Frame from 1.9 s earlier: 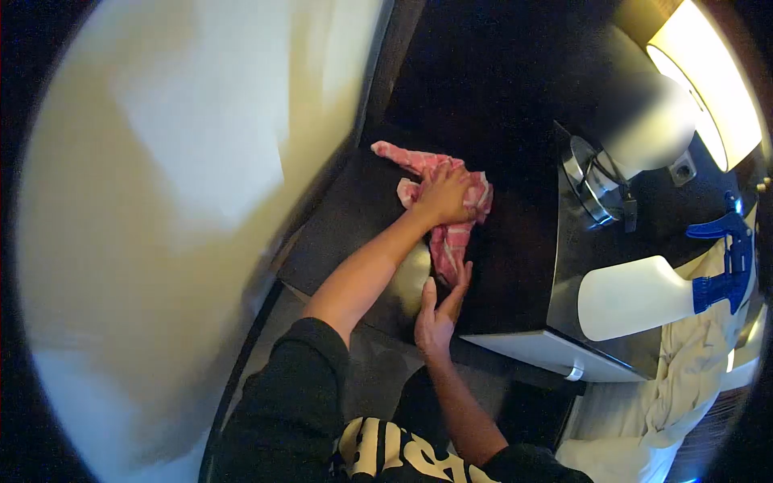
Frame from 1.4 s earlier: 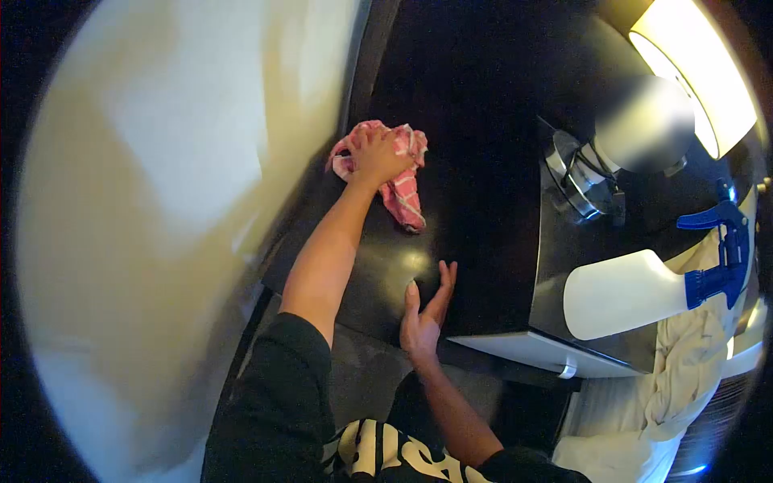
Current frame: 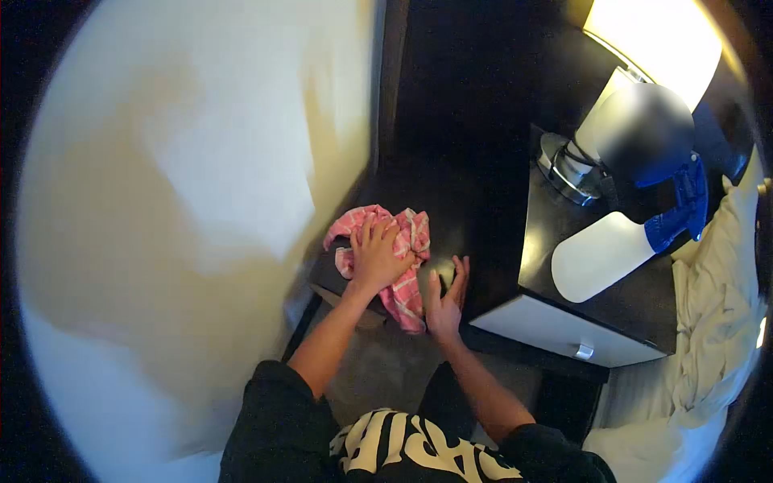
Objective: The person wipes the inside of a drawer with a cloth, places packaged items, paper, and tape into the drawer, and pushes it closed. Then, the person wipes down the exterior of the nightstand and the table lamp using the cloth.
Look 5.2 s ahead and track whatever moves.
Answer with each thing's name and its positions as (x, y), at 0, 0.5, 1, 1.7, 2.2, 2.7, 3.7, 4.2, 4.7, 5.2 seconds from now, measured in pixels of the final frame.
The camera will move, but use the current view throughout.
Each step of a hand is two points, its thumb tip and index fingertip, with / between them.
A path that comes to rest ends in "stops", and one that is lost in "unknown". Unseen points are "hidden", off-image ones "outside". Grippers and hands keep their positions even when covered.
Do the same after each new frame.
pink checked cloth: (389, 254) (409, 196) (392, 258) (421, 207) (418, 186) (418, 184) (405, 191) (367, 254) (398, 250) (399, 261)
left hand: (411, 258)/(396, 227) (430, 194)/(413, 168) (412, 262)/(399, 232) (442, 204)/(426, 177) (440, 179)/(421, 161) (446, 178)/(419, 159) (421, 187)/(405, 162) (381, 249)/(357, 222) (419, 250)/(402, 222) (422, 275)/(411, 252)

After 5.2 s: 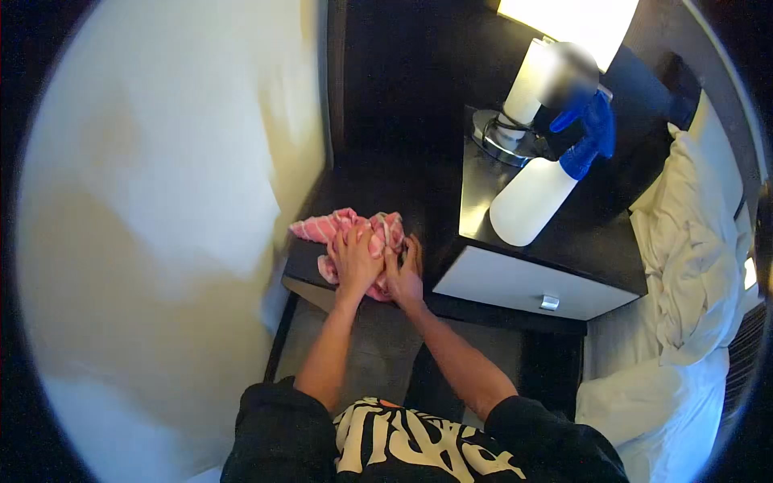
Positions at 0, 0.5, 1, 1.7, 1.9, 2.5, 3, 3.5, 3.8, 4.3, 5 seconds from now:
pink checked cloth: (360, 242) (357, 241) (374, 260) (393, 270) (382, 276) (456, 163) (457, 169) (460, 125) (455, 132) (444, 115) (447, 142)
white spray bottle with blue trigger: (541, 193) (541, 193) (541, 193) (536, 173) (567, 170) (596, 167) stops
left hand: (383, 252)/(369, 232) (379, 243)/(360, 220) (396, 263)/(368, 235) (410, 273)/(394, 244) (404, 279)/(391, 252) (454, 156)/(433, 142) (461, 166)/(438, 155) (471, 130)/(476, 100) (478, 125)/(492, 110) (492, 113)/(500, 112) (481, 131)/(495, 119)
right hand: (389, 250)/(406, 237) (384, 273)/(396, 251) (484, 282)/(485, 271) (504, 217)/(540, 182) (533, 201)/(564, 181) (530, 200)/(563, 199) (500, 108)/(539, 119) (507, 119)/(537, 125) (505, 107)/(527, 119) stops

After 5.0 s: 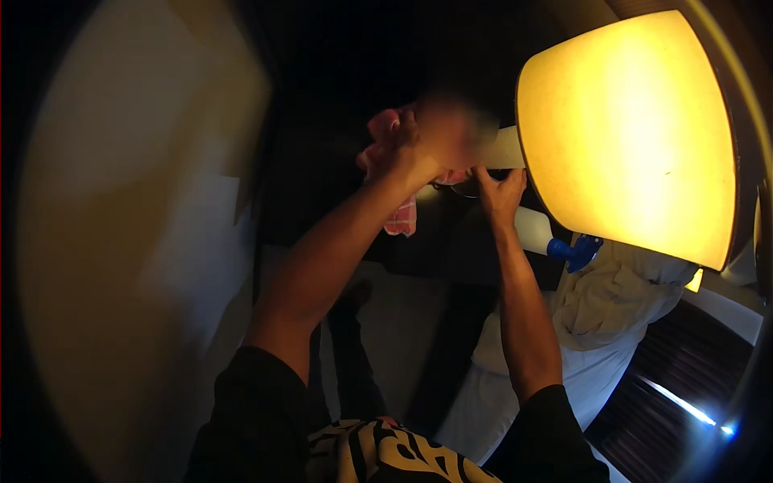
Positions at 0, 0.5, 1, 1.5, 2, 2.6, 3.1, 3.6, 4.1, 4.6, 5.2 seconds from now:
pink checked cloth: (396, 163) (421, 117) (403, 158) (415, 143) (421, 111) (403, 158) (393, 198) (412, 185) (421, 188) (412, 198) (416, 207)
left hand: (436, 156)/(460, 132) (460, 135)/(464, 112) (430, 185)/(450, 154) (438, 157)/(458, 123) (459, 135)/(476, 115) (434, 167)/(434, 143) (404, 210)/(408, 185) (440, 191)/(446, 165) (472, 198)/(477, 180) (438, 211)/(445, 188) (443, 238)/(457, 223)
right hand: (468, 156)/(493, 149) (470, 157)/(493, 151) (465, 155)/(486, 151) (468, 156)/(491, 152) (465, 158)/(490, 153) (466, 155)/(492, 153) (458, 149)/(494, 140) (480, 173)/(498, 150) (485, 171)/(496, 150) (483, 174)/(491, 160) (470, 186)/(491, 160)

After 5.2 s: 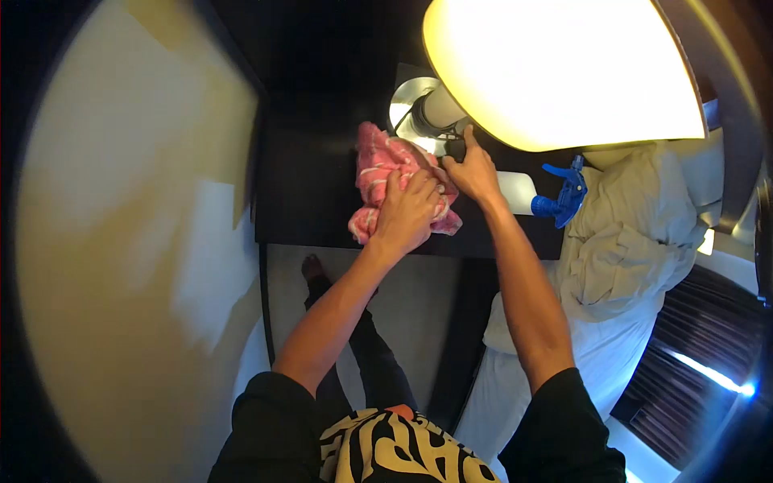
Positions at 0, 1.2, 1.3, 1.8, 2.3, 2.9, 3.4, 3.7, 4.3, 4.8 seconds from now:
pink checked cloth: (396, 184) (458, 232) (469, 232) (512, 183) (479, 176) (487, 161) (483, 166) (487, 178) (488, 178) (496, 186)
white spray bottle with blue trigger: (524, 196) (518, 190) (521, 183) (561, 172) stops
left hand: (426, 211)/(438, 194) (470, 224)/(463, 201) (481, 224)/(477, 205) (535, 174)/(508, 146) (462, 172)/(430, 140) (461, 163)/(423, 112) (460, 168)/(416, 109) (457, 170)/(415, 110) (449, 163)/(420, 117) (441, 158)/(422, 117)
right hand: (447, 157)/(467, 131) (496, 194)/(535, 188) (495, 187)/(525, 177) (555, 197)/(569, 192) (489, 154)/(507, 121) (493, 132)/(500, 112) (483, 126)/(484, 112) (488, 154)/(477, 133) (485, 135)/(480, 116) (483, 155)/(470, 132)

